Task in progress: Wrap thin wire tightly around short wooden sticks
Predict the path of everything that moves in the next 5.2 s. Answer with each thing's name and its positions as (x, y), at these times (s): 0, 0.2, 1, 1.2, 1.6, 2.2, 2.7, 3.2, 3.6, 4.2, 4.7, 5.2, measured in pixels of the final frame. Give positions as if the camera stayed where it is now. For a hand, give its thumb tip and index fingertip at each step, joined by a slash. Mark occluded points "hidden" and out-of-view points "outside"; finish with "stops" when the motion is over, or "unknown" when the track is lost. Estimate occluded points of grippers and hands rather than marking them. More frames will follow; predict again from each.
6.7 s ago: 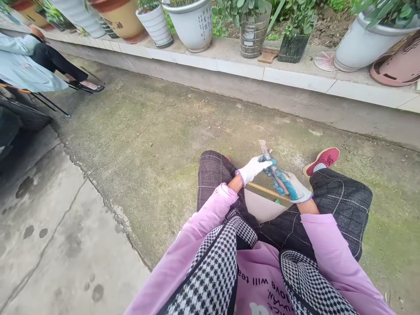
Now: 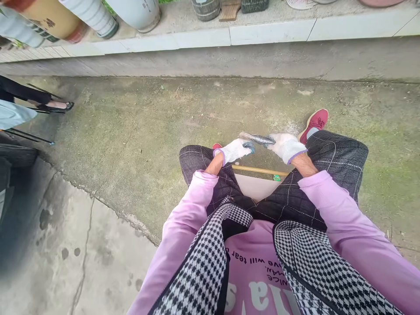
thick wire-wrapped wooden stick: (261, 139) (265, 134) (255, 98) (253, 72) (250, 82) (262, 87) (262, 111) (256, 68) (262, 58) (265, 56) (265, 54) (276, 51)
thin wooden stick with wire: hidden (249, 165) (238, 153) (246, 153) (243, 145) (245, 146) (247, 138) (249, 135) (248, 135) (236, 135) (234, 129) (239, 125)
right hand: (267, 146)/(269, 144) (270, 142)/(271, 138) (258, 112)/(262, 112) (251, 87)/(255, 87) (253, 94)/(253, 91) (264, 98)/(264, 85) (273, 113)/(263, 113) (256, 83)/(261, 78) (257, 71)/(263, 69) (264, 70)/(268, 68) (259, 67)/(269, 66) (274, 68)/(281, 64)

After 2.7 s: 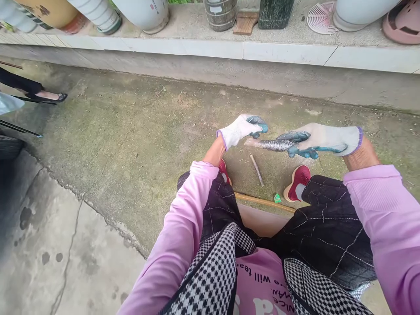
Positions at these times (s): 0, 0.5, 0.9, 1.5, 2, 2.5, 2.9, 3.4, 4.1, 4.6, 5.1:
thick wire-wrapped wooden stick: (276, 145) (276, 102) (283, 92) (287, 90) (286, 88) (300, 87) (283, 92) (287, 88) (272, 143) (273, 114) (271, 121)
thin wooden stick with wire: (257, 171) (259, 166) (257, 166) (245, 164) (243, 157) (248, 154) (241, 158) (244, 153) (249, 154) (253, 150) (250, 152)
left hand: (267, 130)/(264, 128) (268, 124)/(272, 124) (265, 126)/(270, 126) (261, 121)/(265, 123) (253, 108)/(261, 115) (267, 119)/(270, 121) (262, 125)/(268, 121) (255, 106)/(261, 109) (256, 137)/(254, 140) (266, 126)/(264, 126) (256, 129)/(253, 132)
right hand: (289, 153)/(276, 145) (274, 118)/(279, 112) (276, 105)/(281, 101) (283, 104)/(287, 101) (279, 101)/(289, 99) (295, 104)/(303, 101) (278, 108)/(285, 103) (281, 106)/(288, 100) (279, 149)/(280, 146) (277, 131)/(276, 124) (277, 128)/(277, 124)

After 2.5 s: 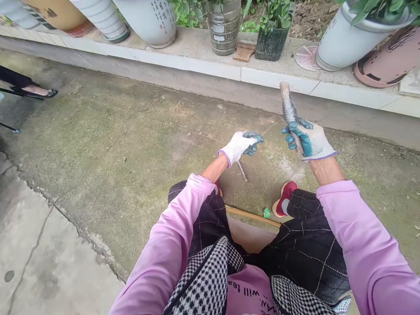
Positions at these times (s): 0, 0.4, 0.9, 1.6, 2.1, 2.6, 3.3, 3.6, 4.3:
thick wire-wrapped wooden stick: (290, 116) (276, 118) (279, 116) (265, 161) (266, 136) (264, 141) (271, 127) (270, 125) (263, 148)
left hand: (261, 140)/(263, 142) (256, 144)/(262, 141) (251, 126)/(256, 130) (251, 155)/(248, 157) (260, 146)/(258, 145) (251, 147)/(248, 150) (260, 148)/(261, 149) (258, 150)/(261, 155) (254, 146)/(254, 148)
right hand: (286, 129)/(293, 127) (271, 132)/(277, 128) (274, 130)/(279, 125) (271, 167)/(272, 165) (269, 152)/(269, 145) (270, 148)/(269, 144) (270, 142)/(273, 136) (269, 136)/(271, 127) (270, 161)/(263, 153)

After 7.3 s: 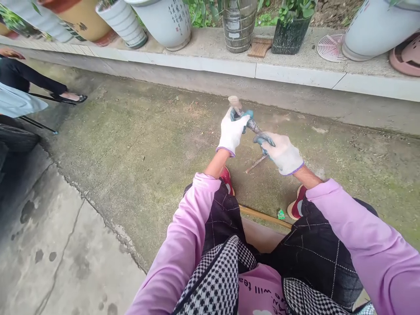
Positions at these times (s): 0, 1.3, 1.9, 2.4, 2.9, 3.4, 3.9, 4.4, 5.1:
thick wire-wrapped wooden stick: (249, 123) (259, 130) (262, 120) (255, 124) (255, 138) (272, 139) (260, 129) (256, 124) (286, 127)
thin wooden stick with wire: (257, 164) (257, 169) (257, 169) (251, 167) (265, 162) (279, 161) (276, 170) (267, 169) (268, 167)
left hand: (252, 111)/(245, 108) (256, 112)/(253, 114) (250, 112)/(250, 116) (261, 128)/(255, 113) (272, 142)/(260, 140) (273, 153)/(275, 134) (267, 134)/(264, 135) (256, 113)/(256, 111) (278, 105)/(285, 118)
right hand: (258, 142)/(254, 145) (261, 130)/(266, 140) (257, 136)/(260, 138) (256, 145)/(260, 148) (278, 136)/(276, 139) (286, 138)/(290, 142) (277, 136)/(275, 141) (263, 135)/(264, 134) (287, 140)/(281, 147)

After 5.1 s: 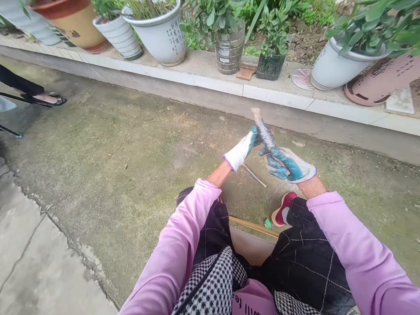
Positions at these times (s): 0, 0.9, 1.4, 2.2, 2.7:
thick wire-wrapped wooden stick: (268, 140) (261, 143) (262, 161) (265, 175) (270, 181)
thin wooden stick with wire: (254, 176) (241, 173) (243, 188) (231, 202) (234, 207)
left hand: (262, 122)/(268, 132) (264, 147)/(261, 148) (266, 167)/(262, 166) (253, 180)/(257, 182) (259, 185)/(260, 188)
right hand: (269, 152)/(265, 158) (260, 156)/(268, 156) (267, 174)/(268, 169) (270, 180)/(271, 178) (272, 199)/(271, 190)

